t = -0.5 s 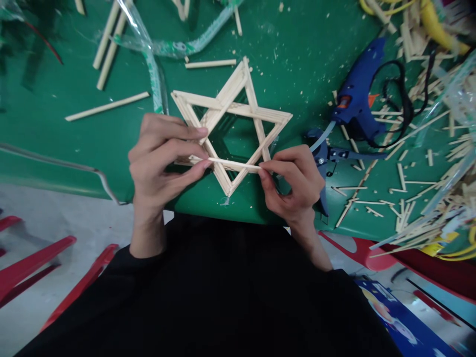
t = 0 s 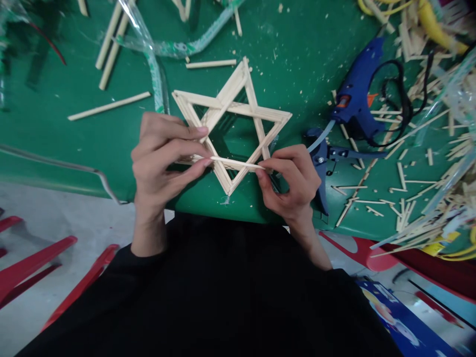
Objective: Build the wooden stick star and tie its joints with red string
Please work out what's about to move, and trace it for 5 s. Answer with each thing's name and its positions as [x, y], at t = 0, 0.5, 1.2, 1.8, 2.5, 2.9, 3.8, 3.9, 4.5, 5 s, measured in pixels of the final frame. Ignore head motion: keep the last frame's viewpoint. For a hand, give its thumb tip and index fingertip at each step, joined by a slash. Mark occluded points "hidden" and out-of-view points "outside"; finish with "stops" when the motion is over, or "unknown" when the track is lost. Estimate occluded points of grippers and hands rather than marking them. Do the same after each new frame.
wooden stick star: [231, 126] [233, 130] [233, 131] [229, 121] [222, 111] [224, 125] [226, 127] [226, 127] [223, 136] [205, 121]
thin wooden stick: [227, 162] [227, 162] [228, 161] [228, 161] [227, 150] [226, 150] hidden hidden hidden hidden
thin wooden stick: [109, 106] [109, 106] [109, 106] [109, 106] [109, 106] [109, 106] [131, 103] [151, 124] [147, 115] [178, 128]
left hand: [208, 154]/[211, 152] [203, 160]/[198, 133] [202, 160]/[196, 137] [196, 160]/[188, 148] [193, 158]/[181, 152] [184, 152]/[184, 148] [133, 116]/[135, 94] [142, 121]/[145, 105] [146, 101]/[145, 102] unknown
right hand: [260, 166]/[259, 170] [262, 170]/[269, 157] [264, 167]/[269, 166] [264, 163]/[270, 153] [268, 148]/[270, 139] [252, 154]/[257, 140] [310, 177]/[304, 162] [293, 168]/[287, 148] [254, 191]/[247, 172] [229, 227]/[211, 218]

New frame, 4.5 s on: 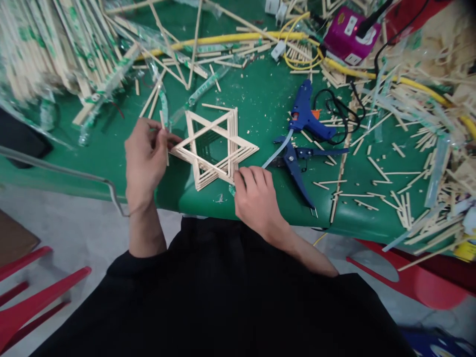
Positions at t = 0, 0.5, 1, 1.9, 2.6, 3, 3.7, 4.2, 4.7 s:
wooden stick star: [213, 148] [198, 136] stops
thin wooden stick: [164, 139] [181, 141] [205, 144] [196, 155] [199, 152] [201, 152] [199, 152] [204, 152] [205, 151]
right hand: [239, 186]/[233, 172] [215, 205]/[203, 202] [234, 132]/[229, 138] [222, 153]/[218, 154] [221, 153]/[216, 142] [231, 150]/[225, 147] [232, 150]/[225, 150] stops

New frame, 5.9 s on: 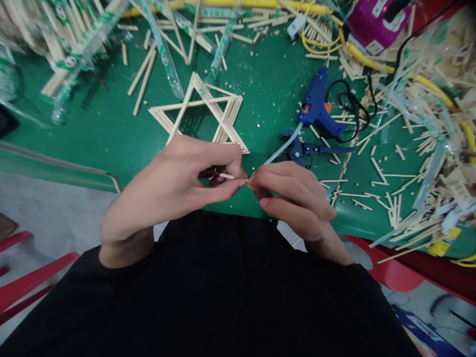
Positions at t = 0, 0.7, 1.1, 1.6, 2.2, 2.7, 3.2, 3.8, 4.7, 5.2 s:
thin wooden stick: [219, 175] [220, 157] [226, 160] [249, 154] [251, 170] [255, 171] [241, 169] [245, 160] [259, 132] [262, 135]
blue cutting pliers: [301, 152] [301, 152] [323, 163] [327, 169] [274, 170] [273, 169] [267, 174] [272, 163] [279, 152] [282, 139]
left hand: [245, 178]/[229, 193] [243, 148]/[229, 164] [257, 155]/[235, 165] [271, 149]/[269, 161] [274, 172]/[268, 190] [273, 171]/[277, 181] [258, 172]/[264, 181] [253, 160]/[267, 164] [272, 133]/[271, 148] [288, 130]/[270, 142]
right hand: [255, 193]/[256, 198] [286, 181]/[318, 137] [306, 176]/[323, 153] [306, 187]/[309, 162] [267, 187]/[270, 164] [264, 185]/[267, 165] [268, 186]/[269, 188] [266, 175]/[269, 181] [273, 166]/[278, 178] [270, 159]/[275, 172]

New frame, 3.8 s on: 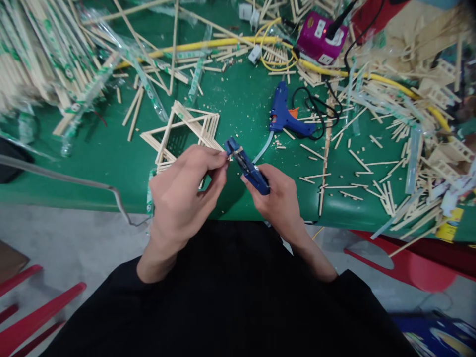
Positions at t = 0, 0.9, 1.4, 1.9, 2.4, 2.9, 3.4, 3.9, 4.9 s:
thin wooden stick: [212, 165] [225, 141] [229, 144] [174, 148] [163, 170] [184, 158] stops
blue cutting pliers: [248, 167] [256, 156] [258, 145] [253, 149] [225, 81] [218, 82] stops
left hand: [221, 164]/[229, 166] [237, 141]/[237, 153] [250, 136]/[238, 148] [190, 148]/[188, 137] [179, 159]/[186, 150] [189, 163]/[186, 147] [170, 166]/[170, 157] [170, 165]/[167, 150] [169, 165]/[168, 154]
right hand: [245, 178]/[250, 183] [254, 170]/[260, 179] [252, 164]/[258, 175] [252, 166]/[254, 174] [218, 101]/[240, 56] [197, 154]/[201, 159] [199, 156]/[203, 159] [199, 157]/[200, 151] [203, 155]/[204, 153]

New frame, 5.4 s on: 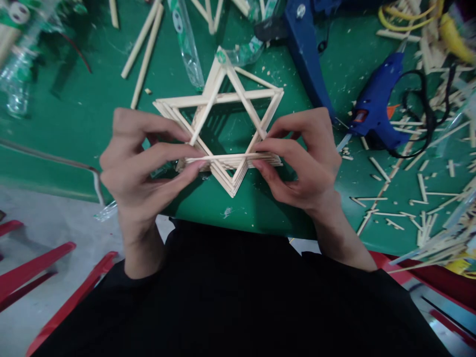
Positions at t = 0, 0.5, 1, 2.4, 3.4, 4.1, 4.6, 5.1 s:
wooden stick star: [225, 123] [225, 123] [225, 123] [225, 123] [226, 134] stops
thin wooden stick: [227, 157] [227, 157] [227, 157] [199, 96] [197, 100] stops
blue hot glue gun: [377, 103] [377, 103] [377, 103] outside [324, 179] [325, 171] [324, 172] [373, 168]
left hand: [201, 161]/[209, 146] [205, 163]/[210, 148] [205, 161]/[212, 148] [175, 117]/[175, 116] [176, 119]/[178, 122] stops
right hand: [253, 161]/[249, 151] [252, 159]/[253, 154] [248, 162]/[251, 154] [404, 133]/[432, 139] [284, 192]/[337, 198] [288, 188]/[338, 193] [289, 186]/[337, 194] [317, 186]/[370, 195]

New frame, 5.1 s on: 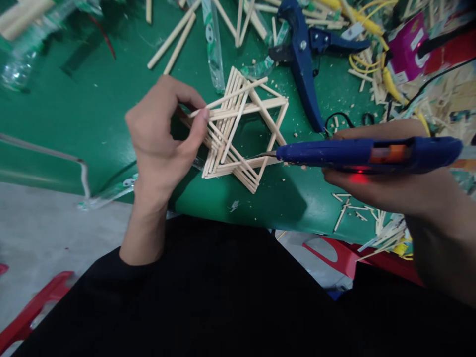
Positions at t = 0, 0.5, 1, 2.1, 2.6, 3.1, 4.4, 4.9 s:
thin wooden stick: [228, 96] [228, 97] [229, 97] hidden outside [333, 24] [354, 31] [355, 32]
blue hot glue gun: [364, 155] [360, 158] [362, 156] [463, 125] [417, 125] hidden [400, 142] [402, 143]
left hand: [205, 109]/[204, 112] [206, 110]/[205, 111] [206, 108]/[206, 112] [167, 41]/[194, 29] outside [311, 14]/[353, 31] [328, 23]/[374, 35] [327, 38]/[376, 36]
right hand: [323, 172]/[361, 176] [328, 173]/[358, 180] [329, 173]/[356, 180] [368, 140]/[371, 149] [368, 119]/[350, 133] unknown

